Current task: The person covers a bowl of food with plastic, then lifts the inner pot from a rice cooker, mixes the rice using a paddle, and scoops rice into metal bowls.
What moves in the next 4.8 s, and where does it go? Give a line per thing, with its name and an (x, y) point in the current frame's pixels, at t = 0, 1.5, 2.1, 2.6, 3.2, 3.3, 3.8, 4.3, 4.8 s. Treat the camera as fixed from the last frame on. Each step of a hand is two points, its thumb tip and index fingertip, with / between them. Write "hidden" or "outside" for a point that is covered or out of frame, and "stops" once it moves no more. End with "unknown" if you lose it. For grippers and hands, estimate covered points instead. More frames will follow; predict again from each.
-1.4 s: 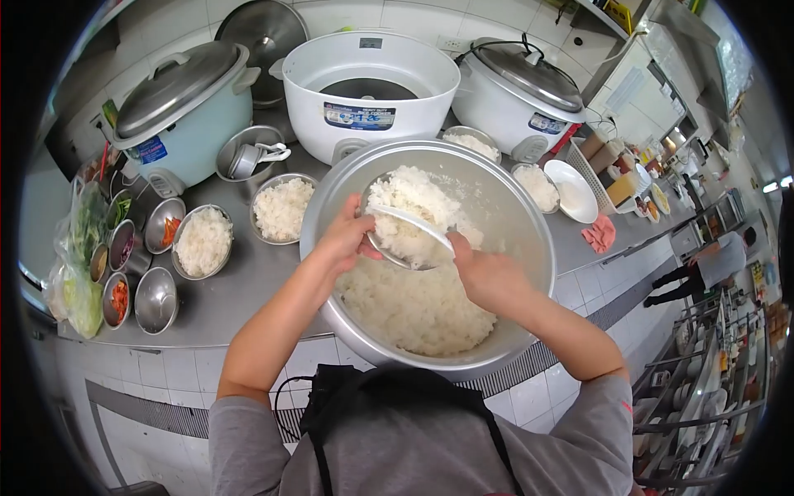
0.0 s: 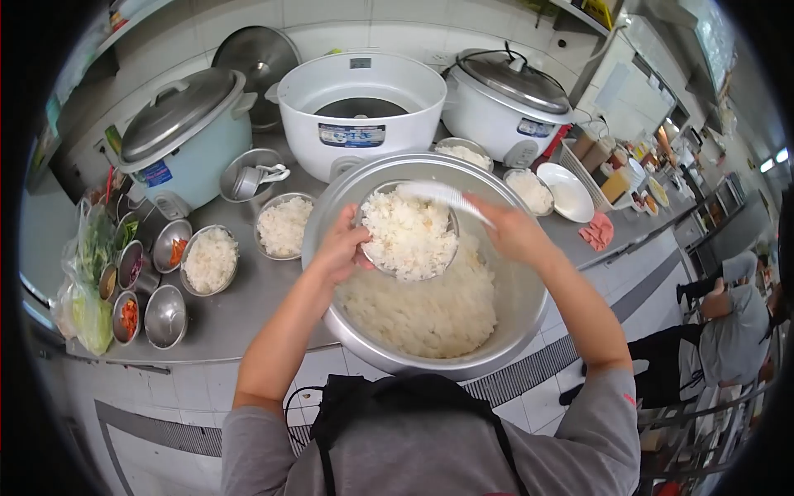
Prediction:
white rice paddle: (457, 202) (439, 224) (447, 212) (424, 275) (469, 289) (463, 296) (451, 334) (493, 287) (495, 239)
small metal bowl: (407, 231) (383, 214) (262, 304) (262, 290) stops
small metal bowl: (165, 316) (165, 316) (165, 316) (162, 312) (380, 201) (370, 201) (375, 205) (375, 214) (416, 244)
left hand: (370, 226)/(371, 201) (339, 225)/(336, 207) (243, 323)/(238, 309) (164, 331)/(167, 329) (364, 222)/(367, 218) (361, 224)/(361, 223) (366, 224)/(351, 217) (351, 215)/(349, 210) (386, 242)/(387, 228)
right hand: (492, 219)/(473, 194) (482, 247)/(450, 206) (461, 226)/(457, 203) (438, 280)/(437, 259) (476, 296)/(477, 287) (470, 304)/(473, 298) (426, 341)/(448, 339) (489, 301)/(500, 305) (518, 245)/(510, 229)

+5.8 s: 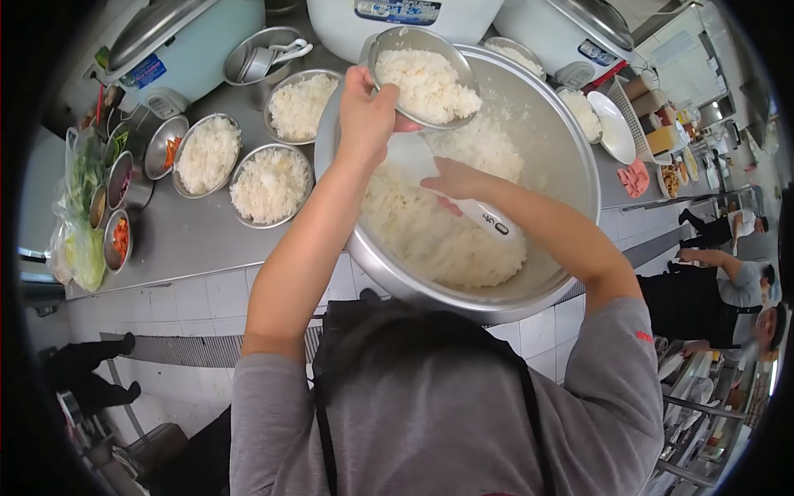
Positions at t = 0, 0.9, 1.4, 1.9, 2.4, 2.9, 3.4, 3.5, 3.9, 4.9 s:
white rice paddle: (428, 176) (575, 139) (513, 136) (547, 106) (531, 148) (610, 88) (511, 128) (497, 124) (487, 110) (596, 157)
small metal bowl: (423, 78) (467, 102) (474, 115) (479, 116) (474, 116) (390, 73) (167, 230) (165, 225) stops
left hand: (395, 83)/(385, 71) (422, 100)/(420, 84) (428, 107)/(424, 93) (431, 105)/(428, 91) (429, 106)/(428, 93) (329, 95)/(324, 76) (166, 255)/(162, 251) (167, 255)/(170, 246) (331, 202)/(328, 183) (326, 187)/(321, 156)
right hand: (430, 178)/(428, 175) (567, 143)/(551, 126) (560, 168)/(552, 148) (566, 141)/(563, 119) (573, 173)/(556, 152) (620, 117)/(626, 94) (535, 143)/(529, 120) (517, 134)/(513, 118) (493, 103)/(498, 106) (594, 172)/(605, 165)

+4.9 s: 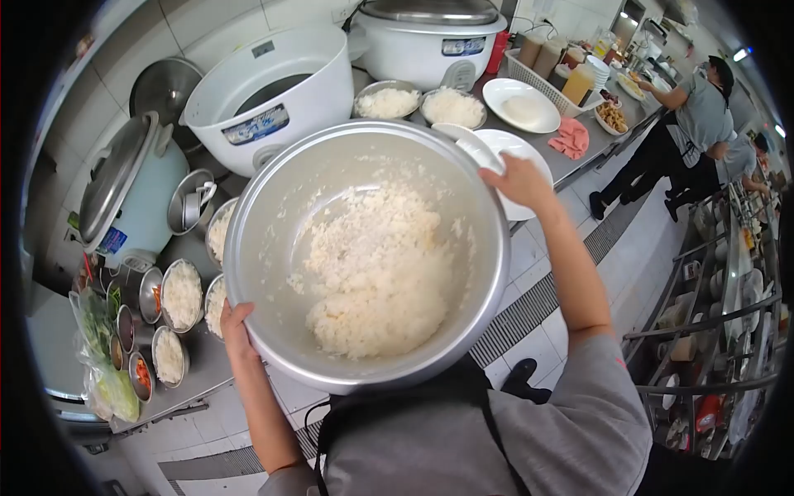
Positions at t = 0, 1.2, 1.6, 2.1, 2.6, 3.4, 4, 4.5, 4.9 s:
white rice paddle: (484, 154) (463, 139) (395, 155) (438, 198) (375, 221) (393, 264) (358, 266) (319, 252) (343, 270)
large metal rice cooker inner pot: (367, 255) (375, 257) (360, 246) (359, 249) (368, 246) (376, 236) (381, 238) (377, 237) (372, 236)
left hand: (250, 302)/(243, 278) (296, 359)/(280, 342) (293, 348)/(279, 341) (299, 343)/(284, 339) (313, 335)/(302, 336) (278, 309)/(270, 300) (289, 317)/(275, 303) (286, 312)/(269, 298) (275, 309)/(259, 290)
right hand: (486, 171)/(500, 155) (472, 159)/(459, 138) (423, 147)/(402, 136) (457, 194)/(453, 187) (391, 228)/(373, 216) (406, 273)/(408, 251) (356, 280)/(375, 256) (326, 236)/(334, 226) (351, 264)/(359, 260)

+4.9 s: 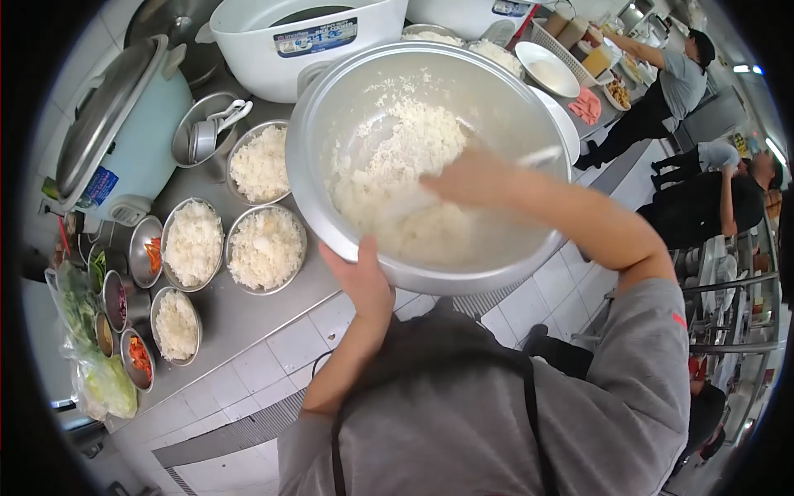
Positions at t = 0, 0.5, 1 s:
white rice paddle: (428, 193) (464, 206) (339, 142)
left hand: (367, 233)/(334, 215) (353, 232)/(328, 215) (311, 198)/(281, 193)
right hand: (442, 186)/(443, 184) (466, 206)/(461, 191) (344, 132)/(338, 128)

